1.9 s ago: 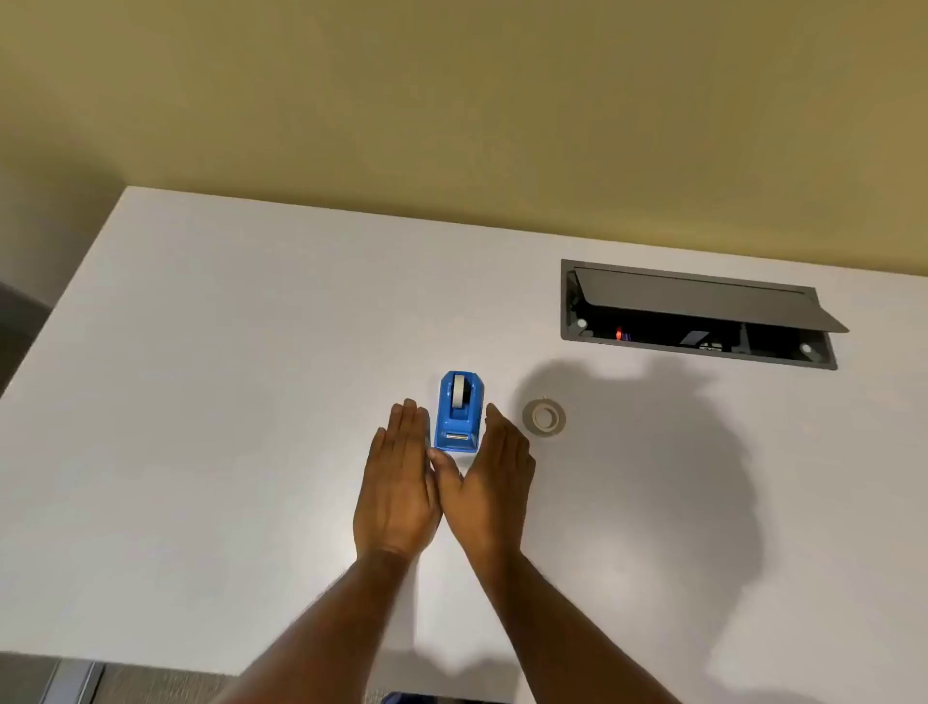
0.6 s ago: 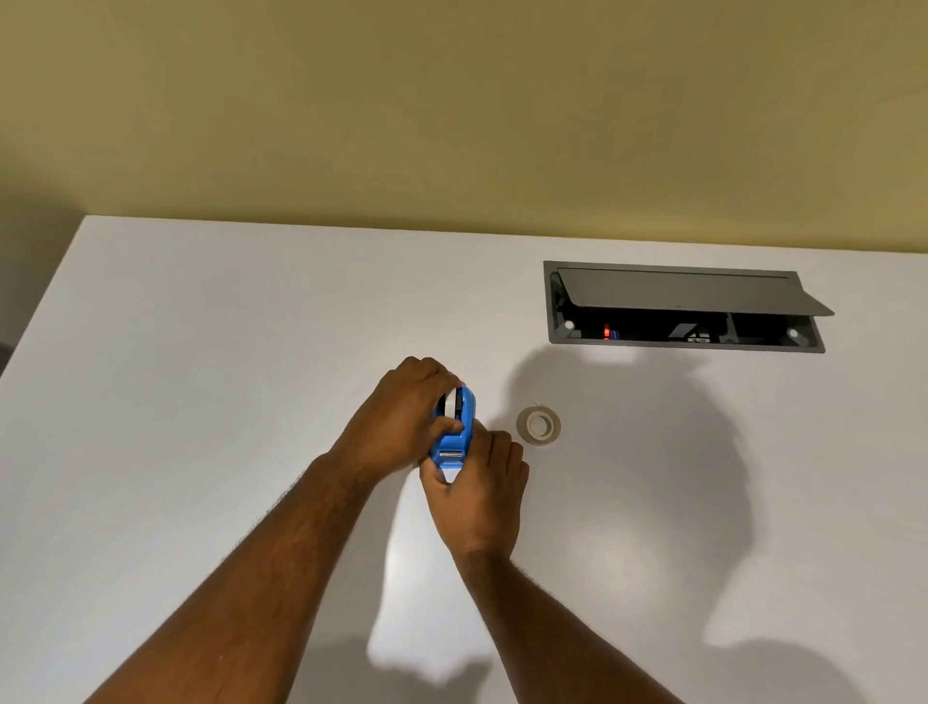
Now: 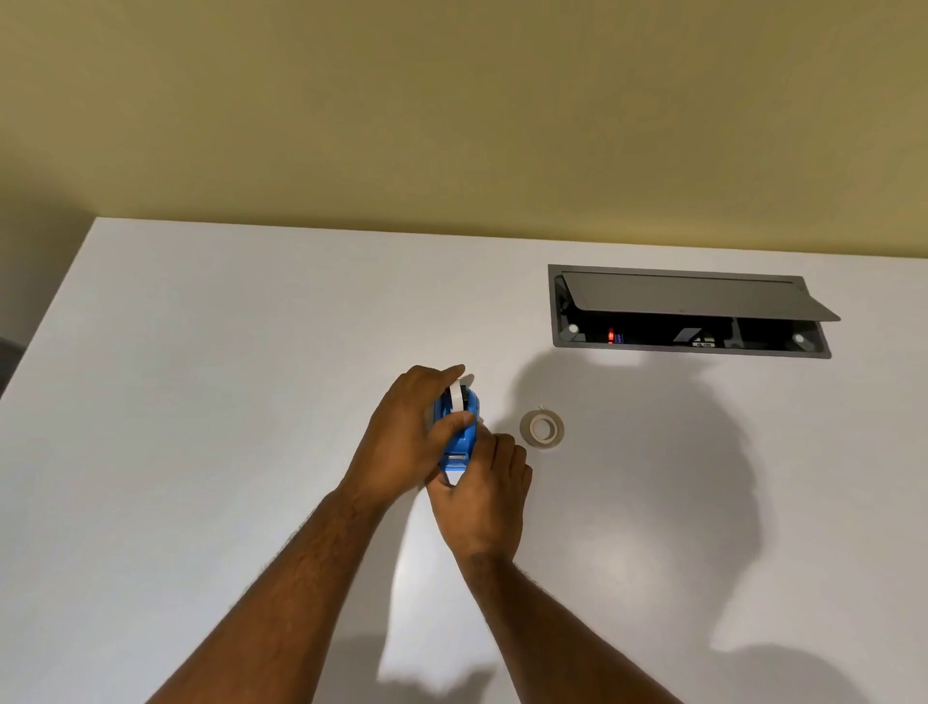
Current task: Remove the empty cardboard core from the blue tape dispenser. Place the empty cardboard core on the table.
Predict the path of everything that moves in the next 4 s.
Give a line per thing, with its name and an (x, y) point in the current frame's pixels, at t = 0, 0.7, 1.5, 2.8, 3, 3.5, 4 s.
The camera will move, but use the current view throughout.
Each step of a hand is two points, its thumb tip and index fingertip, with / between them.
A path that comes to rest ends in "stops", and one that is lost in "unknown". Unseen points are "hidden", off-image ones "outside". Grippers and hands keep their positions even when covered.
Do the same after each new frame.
empty cardboard tape core: (457, 396) (444, 450) (433, 463) (371, 431) (363, 426) stops
black dispenser spindle: hidden (458, 450) (452, 460) (459, 456) (452, 450) (442, 455) (440, 447)
left hand: (468, 407)/(459, 366) (461, 465)/(447, 424) (451, 478)/(436, 436) (417, 438)/(416, 410) (452, 460)/(455, 436) (439, 462)/(441, 440) (436, 457)/(437, 431)
right hand: (426, 462)/(477, 432) (477, 454)/(470, 438) (460, 464)/(453, 448) (467, 460)/(467, 443) (464, 457)/(464, 442) (521, 428)/(551, 416) (520, 423)/(544, 409)

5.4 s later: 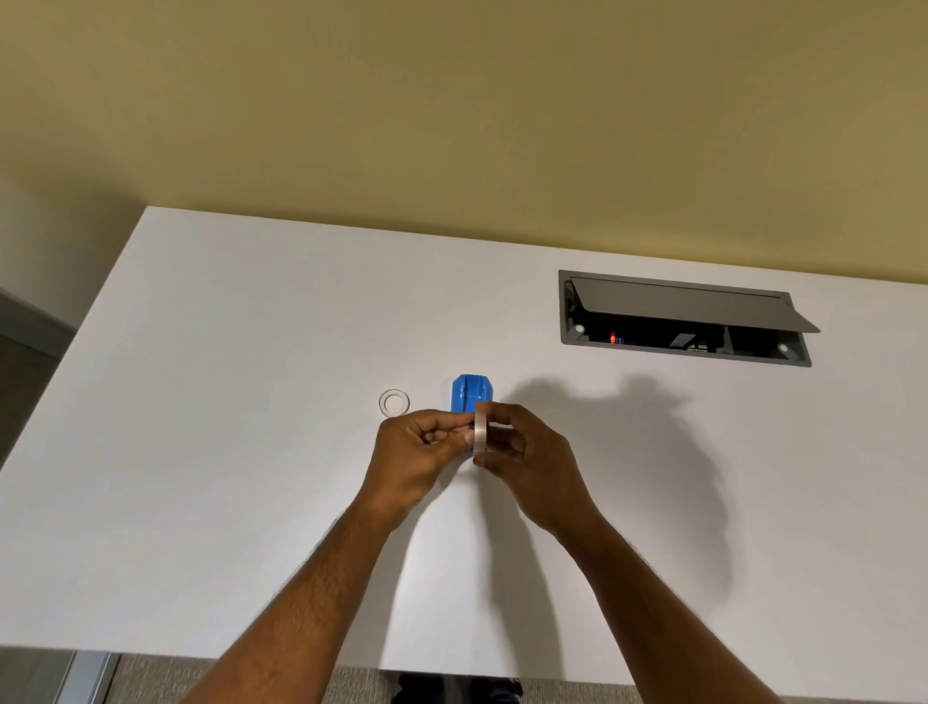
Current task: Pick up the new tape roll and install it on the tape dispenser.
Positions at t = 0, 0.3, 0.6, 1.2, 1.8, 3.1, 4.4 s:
new clear tape roll: (480, 433) (476, 434) (469, 408) (477, 387) (472, 389) stops
left hand: (473, 435)/(471, 414) (472, 436)/(469, 419) (451, 414)/(457, 390) (461, 392)/(467, 376) (460, 394)/(469, 389) (457, 406)/(462, 370) (455, 405)/(461, 370)
right hand: (478, 457)/(479, 409) (476, 457)/(477, 410) (501, 408)/(491, 387) (496, 388)/(487, 387) (489, 390)/(483, 390) (472, 404)/(475, 415) (469, 450)/(473, 456)

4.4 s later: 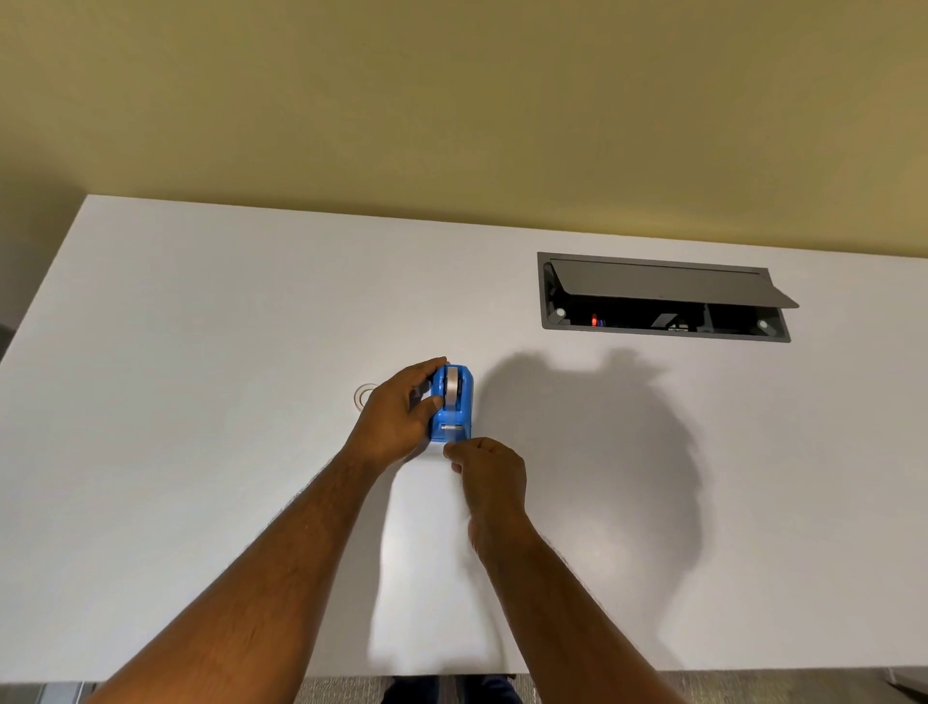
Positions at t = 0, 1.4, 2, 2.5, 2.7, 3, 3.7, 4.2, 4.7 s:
right hand: (451, 444)/(455, 450) (455, 435)/(461, 450) (462, 436)/(476, 448) (473, 418)/(455, 448) (448, 423)/(445, 444) (447, 432)/(446, 439) (456, 429)/(453, 447) (450, 431)/(469, 448) (447, 436)/(471, 450)

